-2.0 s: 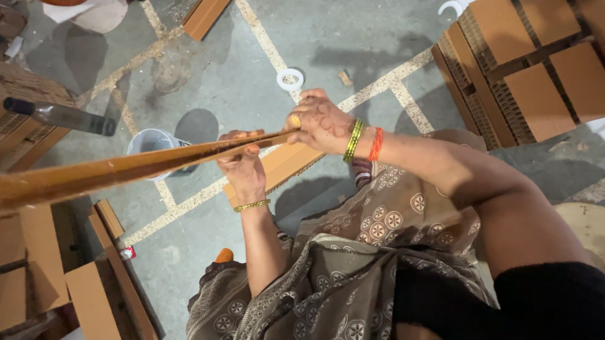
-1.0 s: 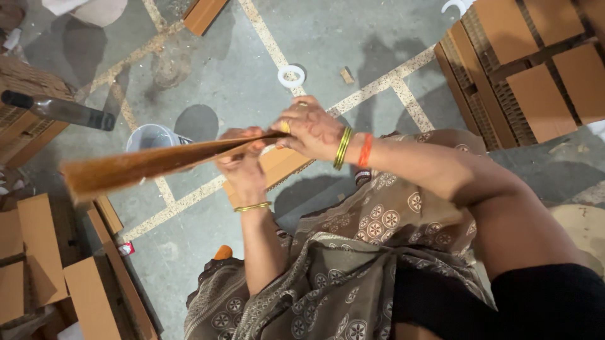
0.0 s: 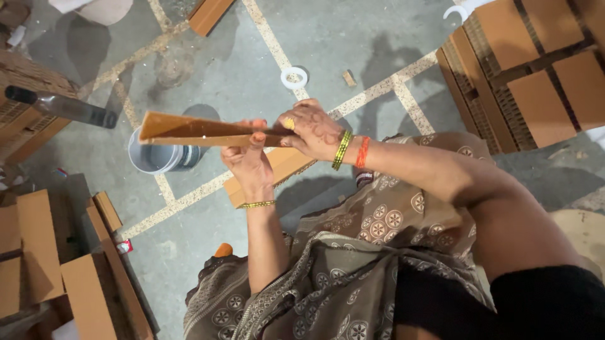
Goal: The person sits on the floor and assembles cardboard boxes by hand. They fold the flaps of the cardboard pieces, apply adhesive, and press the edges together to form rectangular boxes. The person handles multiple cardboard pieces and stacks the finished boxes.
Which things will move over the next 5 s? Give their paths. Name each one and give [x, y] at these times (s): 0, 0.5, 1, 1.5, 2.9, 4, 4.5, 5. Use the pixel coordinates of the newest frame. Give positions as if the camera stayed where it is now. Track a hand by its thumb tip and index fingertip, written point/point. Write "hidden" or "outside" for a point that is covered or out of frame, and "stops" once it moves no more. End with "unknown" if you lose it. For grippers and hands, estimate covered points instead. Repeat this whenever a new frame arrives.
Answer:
L-shaped cardboard edge strip: [241, 135] [247, 140] [254, 137] [255, 146] [252, 137] [277, 120] [262, 103] [277, 100]
left hand: [262, 134]/[246, 124] [241, 145]/[218, 131] [247, 151]/[215, 114] [229, 147]/[216, 142] [269, 138]/[258, 133] [194, 142]/[178, 121] [173, 169]/[145, 138] [197, 141]/[180, 121]
right hand: [284, 146]/[280, 127] [289, 152]/[277, 125] [291, 153]/[282, 126] [294, 150]/[288, 135] [292, 142]/[286, 129] [299, 133]/[284, 96] [361, 29]/[354, 31] [360, 46]/[355, 52]

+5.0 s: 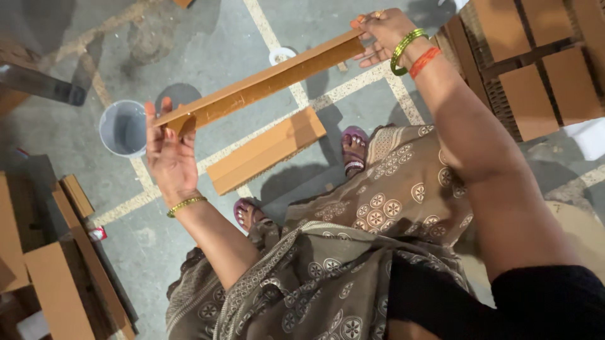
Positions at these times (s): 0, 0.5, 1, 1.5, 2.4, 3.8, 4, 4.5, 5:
L-shaped cardboard edge strip: [265, 82] [269, 92] [263, 109] [257, 95] [175, 115] [102, 208] [105, 209] [109, 212] [116, 214]
left hand: [171, 132]/[149, 106] [175, 132]/[181, 124] [183, 144]/[185, 138] [172, 143]/[176, 132] [138, 159]/[91, 135] [71, 236]/[43, 199] [71, 238]/[58, 199] [77, 238]/[72, 203] [81, 238]/[77, 203]
right hand: [360, 20]/[353, 26] [341, 47]/[339, 41] [324, 68]/[323, 61] [311, 70]/[317, 43] [276, 68]/[280, 19] [269, 179]/[241, 141] [268, 195]/[242, 151] [271, 217]/[243, 178] [276, 217]/[245, 192]

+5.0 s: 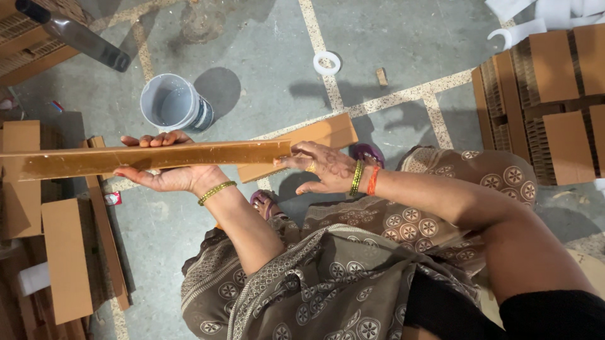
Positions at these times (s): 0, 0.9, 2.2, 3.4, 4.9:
L-shaped cardboard edge strip: [154, 159] [212, 107] [147, 147] [155, 154] [158, 144]
left hand: [119, 174]/[124, 140] [212, 126]/[202, 89] [111, 168]/[121, 135] [121, 173]/[95, 147] [123, 159]/[121, 137]
right hand: [300, 193]/[278, 162] [305, 138]/[274, 128] [343, 123]/[316, 107] [317, 169]/[287, 126] [316, 152]/[289, 124]

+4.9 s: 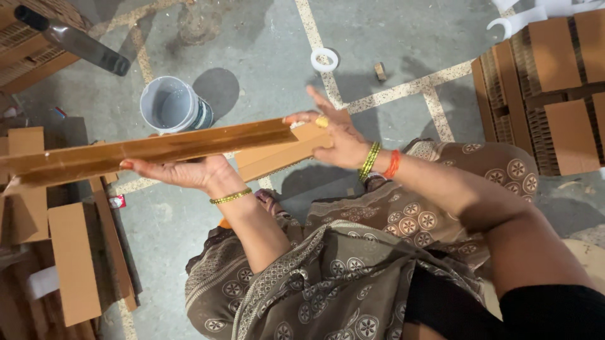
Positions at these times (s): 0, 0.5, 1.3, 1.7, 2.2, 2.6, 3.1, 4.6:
L-shaped cardboard edge strip: [161, 151] [228, 107] [208, 107] [191, 121] [227, 101] [255, 104] [279, 94] [294, 131]
left hand: [128, 166]/[126, 145] [204, 107]/[199, 93] [193, 106]/[187, 92] [168, 123]/[162, 115] [209, 112]/[193, 96] [231, 113]/[205, 90] [180, 127]/[197, 106] [240, 147]/[236, 144]
right hand: [315, 153]/[287, 126] [336, 113]/[289, 117] [317, 147]/[295, 157] [344, 117]/[343, 102] [340, 82]/[340, 71] [356, 68]/[340, 82] [366, 73]/[363, 65] [348, 111]/[347, 101]

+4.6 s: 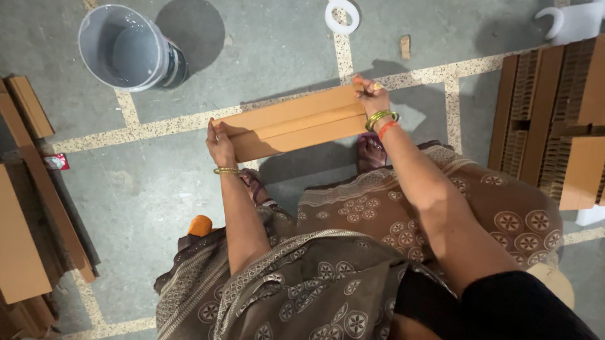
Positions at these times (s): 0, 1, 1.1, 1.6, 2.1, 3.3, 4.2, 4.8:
L-shaped cardboard edge strip: [288, 111] [293, 112] [293, 110] [292, 116] [296, 120] [290, 118] [297, 131] [299, 129]
honeycomb cardboard block: [299, 134] [299, 134] [299, 134] [299, 134] [299, 134] [299, 134] [300, 143] [292, 109]
left hand: [218, 124]/[212, 117] [258, 135]/[258, 108] [260, 135]/[259, 106] [259, 136]/[258, 110] [267, 152]/[255, 119] [278, 143]/[261, 112] [229, 142]/[214, 137] [196, 140]/[220, 139]
right hand: [357, 95]/[357, 82] [344, 148]/[328, 94] [346, 149]/[327, 95] [342, 138]/[329, 97] [342, 133]/[334, 99] [325, 130]/[325, 96] [348, 107]/[369, 84] [372, 85]/[372, 91]

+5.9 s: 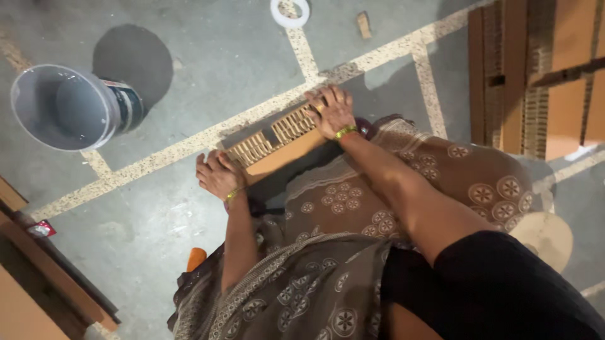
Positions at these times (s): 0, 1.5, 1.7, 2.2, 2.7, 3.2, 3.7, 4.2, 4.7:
L-shaped cardboard edge strip: [285, 154] [292, 154] [294, 155] [287, 154] [313, 149] [294, 156] [297, 152] [302, 168] [305, 165]
honeycomb cardboard block: [272, 138] [280, 132] [280, 134] [276, 134] [291, 137] [282, 138] [285, 133] [291, 151] [295, 149]
left hand: [221, 153]/[213, 150] [207, 164]/[195, 159] [206, 163]/[199, 157] [244, 147]/[233, 133] [274, 143]/[264, 131] [214, 167]/[202, 163] [217, 162]/[211, 156] [273, 155]/[260, 143] [283, 153]/[270, 142]
right hand: [309, 114]/[307, 93] [325, 96]/[323, 73] [330, 96]/[326, 72] [279, 136]/[269, 115] [275, 147]/[265, 128] [319, 101]/[318, 78] [328, 99]/[324, 77] [285, 158]/[273, 138] [285, 160]/[273, 139]

